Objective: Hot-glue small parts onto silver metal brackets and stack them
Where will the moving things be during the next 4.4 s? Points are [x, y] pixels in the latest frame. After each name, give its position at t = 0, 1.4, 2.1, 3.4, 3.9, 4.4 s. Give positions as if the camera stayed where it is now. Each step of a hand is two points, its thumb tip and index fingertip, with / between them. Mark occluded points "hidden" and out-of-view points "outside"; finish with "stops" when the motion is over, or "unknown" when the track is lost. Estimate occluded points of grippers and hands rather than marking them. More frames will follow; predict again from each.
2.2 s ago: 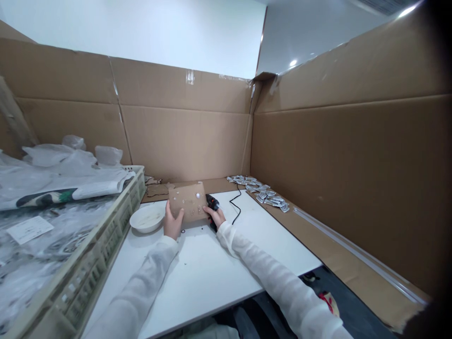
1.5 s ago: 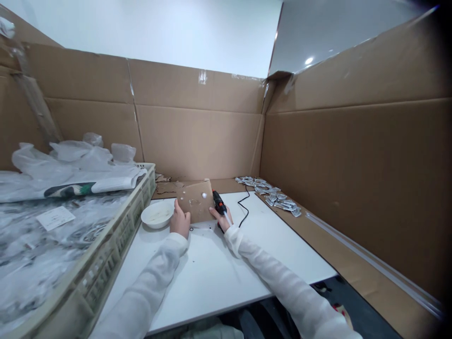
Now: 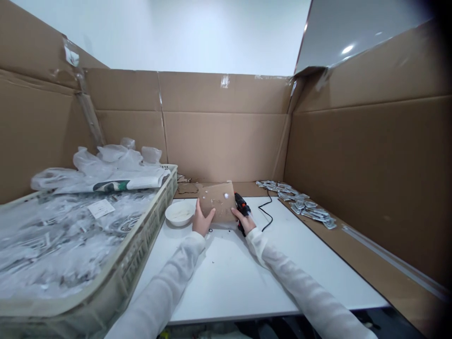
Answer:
left hand: [213, 209]/[199, 198] [211, 210]/[212, 212] [212, 211]/[212, 213] [207, 210]/[208, 212] [205, 208]/[207, 208] [202, 205]/[203, 206]

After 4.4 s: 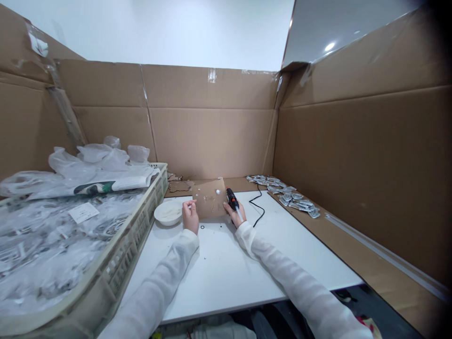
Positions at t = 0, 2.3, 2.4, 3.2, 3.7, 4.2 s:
black and orange hot glue gun: [232, 201] [243, 199] [240, 202] [237, 195] stops
small brown cardboard sheet: [210, 199] [224, 204] stops
clear plastic bracket bag: hidden hidden hidden [104, 190] [210, 241] [214, 248]
left hand: [192, 203]/[193, 204] outside [14, 269]/[26, 230] [115, 164]/[118, 175] [210, 215]/[208, 215] [217, 253]/[215, 255]
right hand: [224, 203]/[228, 205] [236, 204]/[238, 204] [235, 205]/[238, 206] [232, 199]/[234, 198] stops

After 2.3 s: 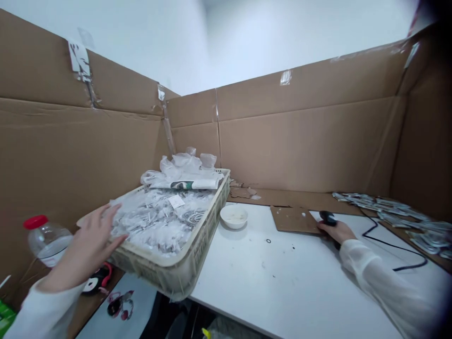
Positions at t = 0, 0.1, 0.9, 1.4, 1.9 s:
black and orange hot glue gun: [328, 220] [323, 223] [319, 213] stops
clear plastic bracket bag: hidden hidden [196, 186] [285, 256] [286, 268]
left hand: [134, 229]/[133, 203] [155, 225]/[159, 204] [204, 167]/[204, 175] [284, 228]/[281, 227] [291, 275]/[287, 276]
right hand: [315, 224]/[318, 225] [314, 225]/[319, 228] [311, 216]/[314, 216] [312, 218]/[314, 221] [313, 219]/[312, 217]

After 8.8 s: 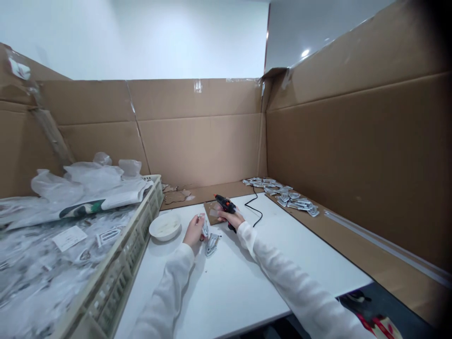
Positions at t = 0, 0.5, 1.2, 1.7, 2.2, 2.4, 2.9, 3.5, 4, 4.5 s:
black and orange hot glue gun: [226, 204] [219, 208] [218, 210] [217, 210] [222, 209] [224, 208] [226, 206] [217, 212] [218, 212] [226, 205]
silver metal bracket: hidden [208, 220] [205, 220] [203, 219] [200, 225] [199, 226] [196, 230] stops
silver metal bracket: [212, 244] [212, 244] [212, 244] [212, 244] [212, 244] [212, 244] [216, 237] [204, 219] [203, 219] [213, 213]
right hand: [217, 213]/[218, 210] [213, 216]/[213, 213] [211, 219]/[210, 212] [211, 215]/[212, 214] [213, 214]/[217, 216] [214, 211]/[218, 215] [215, 210]/[220, 214] [209, 221]/[214, 220] [210, 222]/[216, 219] [216, 210]/[220, 211]

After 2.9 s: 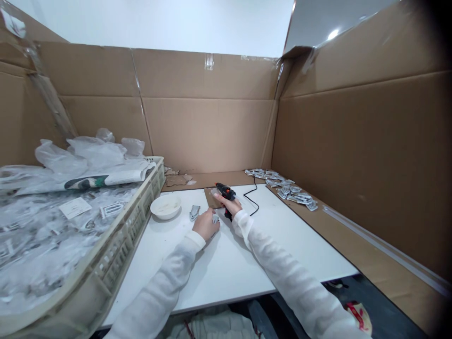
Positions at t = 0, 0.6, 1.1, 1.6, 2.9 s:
black and orange hot glue gun: [226, 192] [217, 197] [218, 197] [227, 191] [227, 192]
silver metal bracket: [215, 218] [205, 201] [204, 201] [214, 196] [215, 198]
left hand: [217, 221]/[216, 214] [199, 200]/[201, 195] [209, 200]/[205, 196] [194, 197]/[195, 195] [201, 211]/[201, 213]
right hand: [215, 195]/[219, 199] [209, 204]/[213, 204] [209, 205]/[215, 203] [216, 195]/[220, 196] [217, 196]/[221, 197]

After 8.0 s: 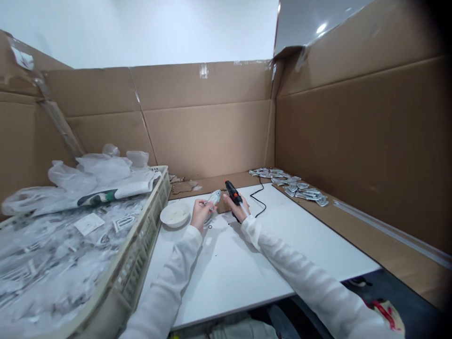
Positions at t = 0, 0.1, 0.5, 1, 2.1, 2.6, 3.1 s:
black and orange hot glue gun: [234, 194] [232, 196] [225, 203] [225, 203] [226, 202] [226, 201] [232, 196]
silver metal bracket: [214, 199] [208, 197] [204, 197] [207, 195] [207, 194] [207, 195] [199, 193]
left hand: [213, 201]/[206, 202] [209, 199]/[202, 200] [209, 199]/[205, 198] [212, 197]/[207, 198] [212, 197]/[207, 197] [212, 198]/[207, 198] [204, 196]/[200, 196]

